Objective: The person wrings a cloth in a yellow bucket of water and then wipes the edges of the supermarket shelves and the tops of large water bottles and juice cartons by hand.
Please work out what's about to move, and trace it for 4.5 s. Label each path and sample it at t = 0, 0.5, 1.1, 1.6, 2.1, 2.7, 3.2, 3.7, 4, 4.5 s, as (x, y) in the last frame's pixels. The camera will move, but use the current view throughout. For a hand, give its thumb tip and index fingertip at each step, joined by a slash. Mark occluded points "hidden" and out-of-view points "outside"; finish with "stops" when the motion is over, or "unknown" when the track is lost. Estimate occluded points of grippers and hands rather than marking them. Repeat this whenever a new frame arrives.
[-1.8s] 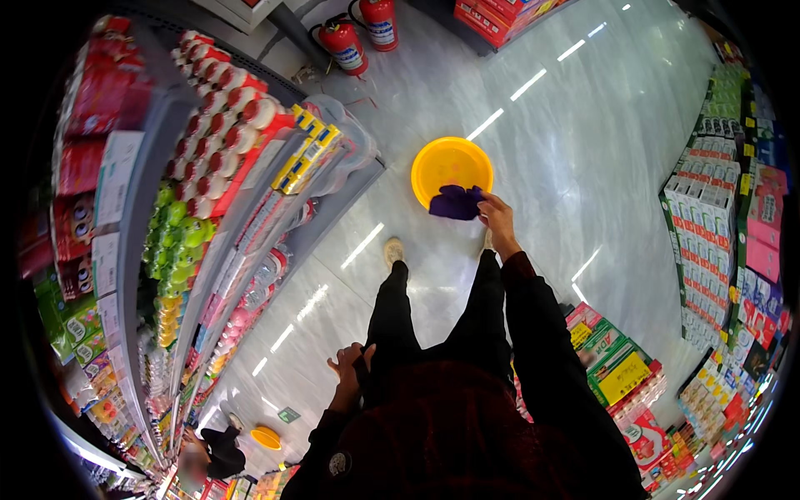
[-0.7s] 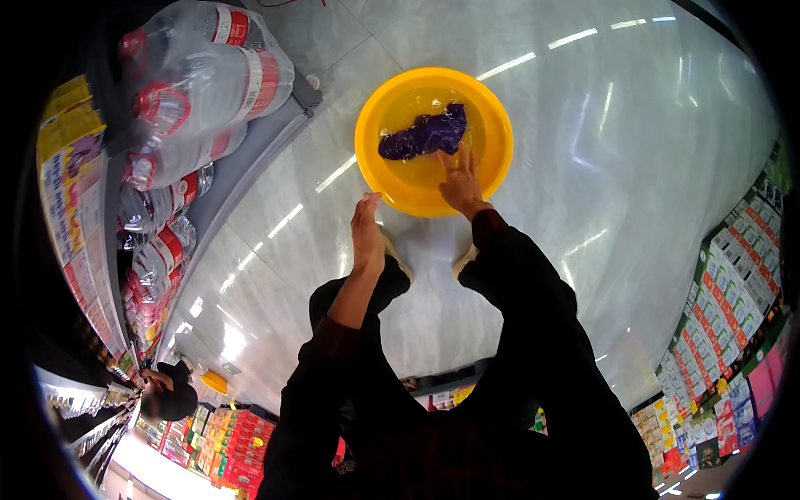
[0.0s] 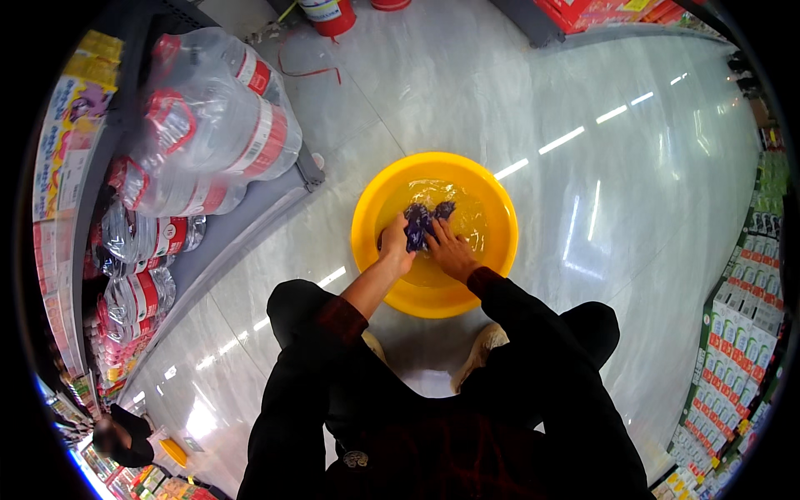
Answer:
purple cloth: (424, 222) (435, 235) (440, 207) (425, 232) (414, 246) (411, 238) (438, 214) (443, 222) (428, 229) (441, 232)
left hand: (398, 209)/(407, 220) (414, 214)/(427, 226) (409, 214)/(421, 222) (406, 202)/(421, 212) (414, 214)/(431, 220) (413, 214)/(425, 222) (417, 214)/(423, 226) (423, 212)/(419, 217) (415, 211)/(422, 220) (423, 209)/(443, 214)
right hand: (436, 249)/(431, 232) (449, 246)/(435, 247) (462, 222)/(450, 201) (432, 255)/(433, 252) (421, 240)/(416, 246) (404, 237)/(418, 225) (461, 220)/(464, 197) (465, 246)/(455, 235) (435, 263)/(433, 257) (438, 211)/(426, 219)

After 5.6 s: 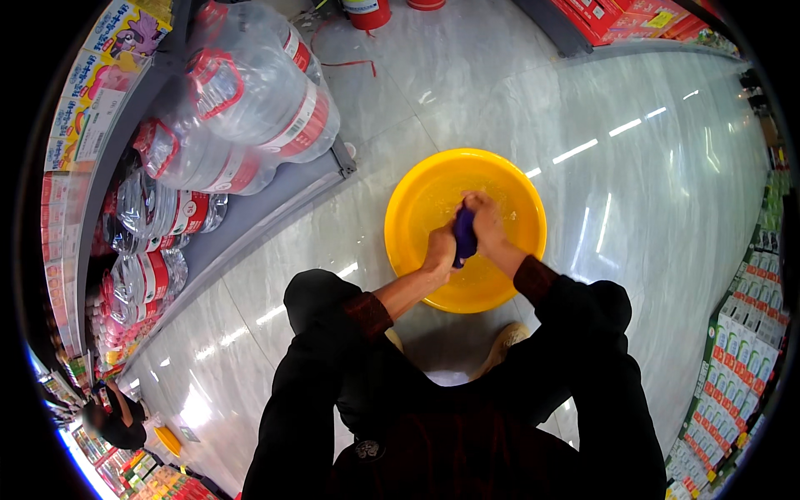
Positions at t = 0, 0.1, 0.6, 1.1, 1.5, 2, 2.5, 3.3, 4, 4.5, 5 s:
purple cloth: (465, 234) (471, 225) (466, 217) (464, 218) (469, 213) (441, 213) (460, 226) (460, 208) (474, 227) (447, 214) (468, 240)
left hand: (454, 213)/(465, 236) (463, 211)/(470, 235) (453, 202)/(451, 202) (445, 199)/(442, 204) (446, 195)/(467, 202) (445, 196)/(465, 199) (455, 209)/(469, 232) (459, 219)/(431, 191) (458, 190)/(480, 203) (450, 197)/(471, 203) (460, 217)/(472, 245)
right hand: (469, 197)/(460, 196) (474, 190)/(462, 193) (474, 241)/(469, 218) (468, 242)/(456, 240) (492, 192)/(462, 181) (438, 220)/(434, 199) (463, 188)/(456, 185) (479, 238)/(475, 210) (475, 201)/(467, 207) (429, 232)/(426, 210) (463, 194)/(455, 198)

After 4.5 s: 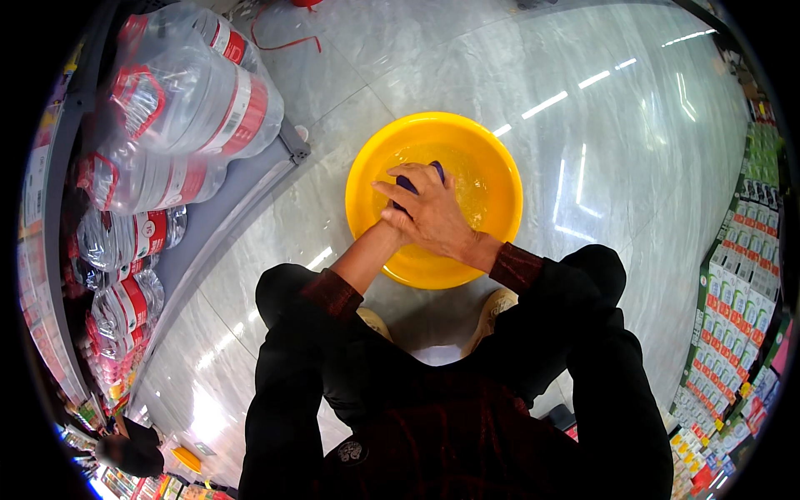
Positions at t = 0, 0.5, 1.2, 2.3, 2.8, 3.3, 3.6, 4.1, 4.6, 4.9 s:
purple cloth: (410, 186) (439, 210) (427, 187) (408, 206) (417, 222) (423, 223) (431, 214) (416, 200) (424, 194) (429, 190)
left hand: (413, 167)/(437, 170) (426, 187)/(444, 215) (434, 188)/(408, 175) (409, 164)/(436, 167) (416, 177)/(437, 180) (415, 184)/(429, 186) (418, 186)/(432, 192) (409, 166)/(430, 162) (416, 172)/(432, 167) (413, 172)/(428, 167)
right hand: (392, 210)/(385, 186) (427, 162)/(419, 167) (444, 220)/(440, 197) (396, 215)/(394, 184) (406, 191)/(401, 172) (413, 173)/(404, 165) (428, 156)/(414, 157) (415, 172)/(416, 152) (411, 167)/(403, 149) (414, 156)/(402, 143)

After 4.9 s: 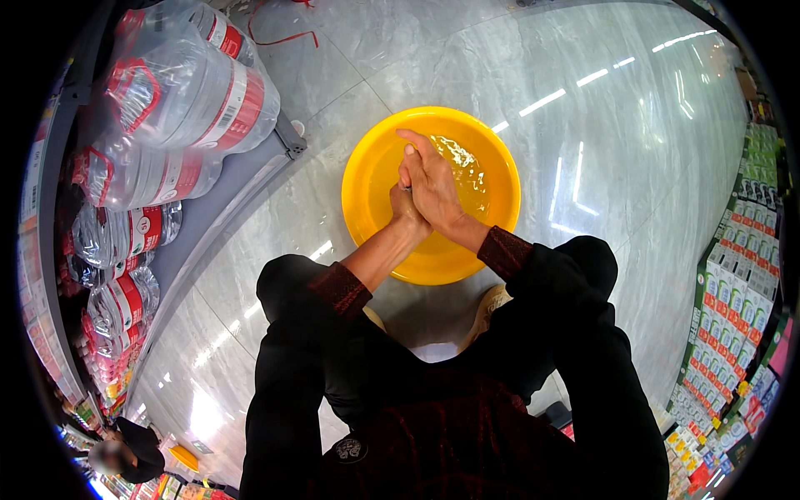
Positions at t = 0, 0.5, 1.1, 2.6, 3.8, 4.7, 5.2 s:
purple cloth: (426, 185) (433, 179) hidden (415, 144) (405, 148) (376, 157) (392, 123)
left hand: (410, 167)/(425, 162) (412, 160)/(433, 165) (407, 154)/(422, 155) (391, 130)/(408, 107) (430, 147)/(419, 166) (367, 105)/(420, 97) (394, 118)/(427, 105)
right hand: (411, 150)/(399, 137) (443, 127)/(430, 126) (402, 160)/(393, 140) (450, 115)/(429, 118) (424, 135)/(401, 140) (352, 217)/(368, 166) (416, 125)/(409, 110)

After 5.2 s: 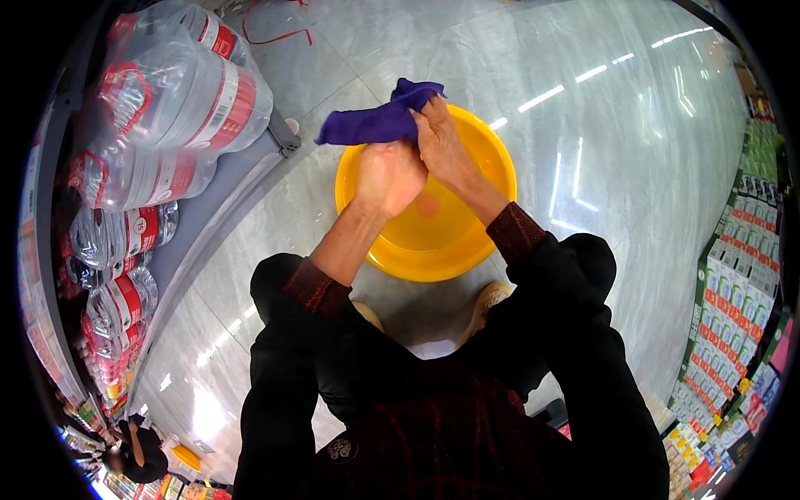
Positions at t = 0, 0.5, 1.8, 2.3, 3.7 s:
purple cloth: (381, 119) (386, 121) (399, 94) (419, 85) outside
left hand: (383, 114)/(416, 100) (370, 112)/(398, 94) (394, 110)/(428, 101) (317, 93)/(385, 66) (378, 54)/(395, 31)
right hand: (405, 121)/(399, 106) (359, 166)/(373, 132) (394, 100)/(415, 79) (462, 34)/(431, 37) outside

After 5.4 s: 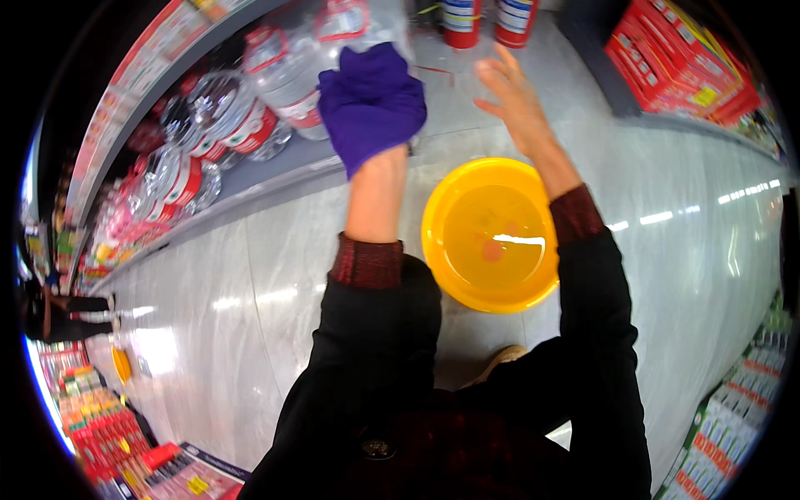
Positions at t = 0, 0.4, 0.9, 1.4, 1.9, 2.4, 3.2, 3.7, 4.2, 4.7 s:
purple cloth: (371, 106) (390, 130) (335, 191) (252, 209) (349, 181) (258, 207) (378, 176) (281, 207) (200, 227) (258, 227)
left hand: (335, 63)/(345, 67) (385, 86)/(402, 85) (318, 165)/(346, 151) (257, 197)/(251, 202) (388, 160)/(377, 164) (275, 192)/(263, 199) (395, 172)/(375, 166) (303, 204)/(278, 195) (213, 206)/(204, 199) (267, 213)/(264, 213)
right hand: (485, 64)/(488, 52) (430, 96)/(426, 79) (416, 111)/(402, 99) (436, 129)/(424, 126) (405, 156)/(402, 156) (420, 163)/(415, 162) (395, 160)/(389, 158) (383, 44)/(363, 39) (366, 51)/(352, 52) (259, 366)/(220, 371)

